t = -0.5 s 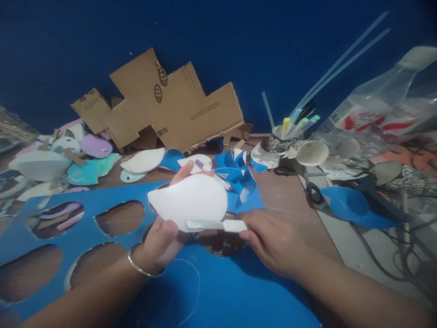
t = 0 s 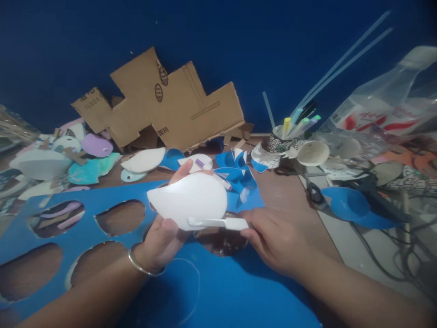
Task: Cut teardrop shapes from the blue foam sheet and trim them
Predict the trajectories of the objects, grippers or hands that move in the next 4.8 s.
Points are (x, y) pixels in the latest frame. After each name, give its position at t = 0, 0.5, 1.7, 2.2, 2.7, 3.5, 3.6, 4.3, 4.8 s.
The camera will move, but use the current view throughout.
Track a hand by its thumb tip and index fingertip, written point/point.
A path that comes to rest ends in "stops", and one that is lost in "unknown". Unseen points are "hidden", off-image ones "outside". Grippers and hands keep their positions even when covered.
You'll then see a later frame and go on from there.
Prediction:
white teardrop foam piece: (193, 200) (193, 201) (193, 201) (192, 202) (191, 201) (196, 200) (197, 200) (208, 192) (209, 195)
white utility knife: (232, 224) (232, 224) (232, 222) (232, 222) (233, 219) (236, 214) (236, 213) (238, 203) (236, 205)
left hand: (172, 215)/(189, 165) (174, 219)/(191, 166) (176, 219)/(191, 166) (175, 219)/(188, 167) (177, 219)/(184, 168) (195, 223)/(189, 172) (194, 223)/(188, 171) (199, 206)/(188, 182) (200, 204)/(202, 179)
right hand: (246, 230)/(238, 223) (246, 231)/(238, 223) (248, 230)/(240, 222) (247, 230)/(240, 224) (248, 227)/(240, 221) (248, 223)/(241, 220) (248, 223)/(242, 219) (249, 210)/(246, 209) (247, 210)/(245, 209)

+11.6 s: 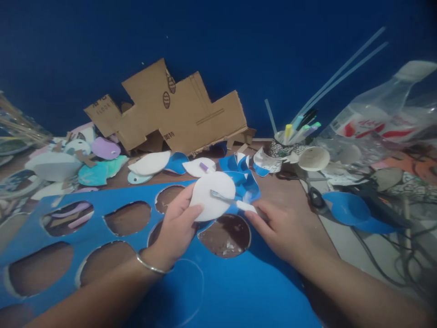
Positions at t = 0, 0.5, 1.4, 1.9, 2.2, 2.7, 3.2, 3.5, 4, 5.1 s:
white teardrop foam piece: (212, 196) (212, 195) (228, 211) (229, 212) (229, 210) (226, 204) (222, 201) (227, 205) (230, 205) (232, 204)
white utility knife: (243, 206) (247, 196) (240, 202) (242, 200) (253, 194) (271, 183) (273, 185) (254, 196) (251, 198) (269, 197)
left hand: (205, 202)/(207, 180) (205, 203)/(208, 178) (225, 218)/(233, 207) (222, 219)/(231, 196) (220, 217)/(229, 193) (217, 214)/(223, 187) (218, 209)/(220, 185) (223, 211)/(227, 192) (225, 212)/(226, 193) (237, 236)/(222, 181)
right hand: (247, 211)/(250, 218) (256, 199)/(253, 213) (245, 213)/(244, 214) (248, 213)/(246, 214) (251, 209)/(249, 212) (259, 193)/(261, 199) (262, 201)/(258, 195) (248, 208)/(247, 210) (253, 206)/(253, 208) (249, 203)/(253, 204)

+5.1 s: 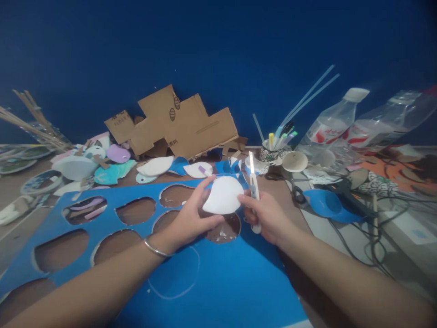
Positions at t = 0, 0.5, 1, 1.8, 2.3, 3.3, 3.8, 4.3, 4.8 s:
white teardrop foam piece: (224, 195) (208, 187) (200, 178) (206, 181) (209, 182) stops
white utility knife: (254, 190) (239, 189) (232, 198) (231, 200) stops
left hand: (226, 218)/(216, 177) (216, 206)/(198, 172) (208, 196)/(189, 167) (211, 202)/(196, 166) (214, 203)/(201, 167) stops
right hand: (238, 195)/(243, 197) (242, 192)/(238, 196) (241, 200)/(234, 195) (240, 202)/(232, 196) stops

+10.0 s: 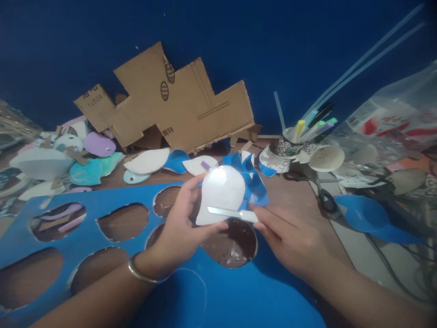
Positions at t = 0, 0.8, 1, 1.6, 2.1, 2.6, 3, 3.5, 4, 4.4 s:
white teardrop foam piece: (221, 194) (219, 192) (219, 192) (218, 191) (219, 193) (220, 194) (219, 193) (217, 192) (233, 210) (237, 213)
white utility knife: (247, 216) (249, 211) (250, 211) (249, 211) (249, 212) (249, 212) (250, 211) (263, 186) (284, 195) (284, 195)
left hand: (227, 225)/(208, 174) (226, 223)/(207, 173) (226, 223)/(207, 172) (226, 221)/(204, 171) (227, 224)/(206, 172) (229, 225)/(207, 173) (228, 223)/(205, 172) (227, 218)/(205, 173) (239, 241)/(223, 189) (240, 245)/(225, 192)
right hand: (260, 221)/(252, 209) (262, 217)/(255, 204) (262, 217)/(255, 204) (262, 219)/(253, 206) (261, 219)/(253, 206) (260, 219)/(252, 205) (263, 218)/(253, 204) (271, 197)/(266, 178) (251, 229)/(242, 211) (254, 231)/(244, 227)

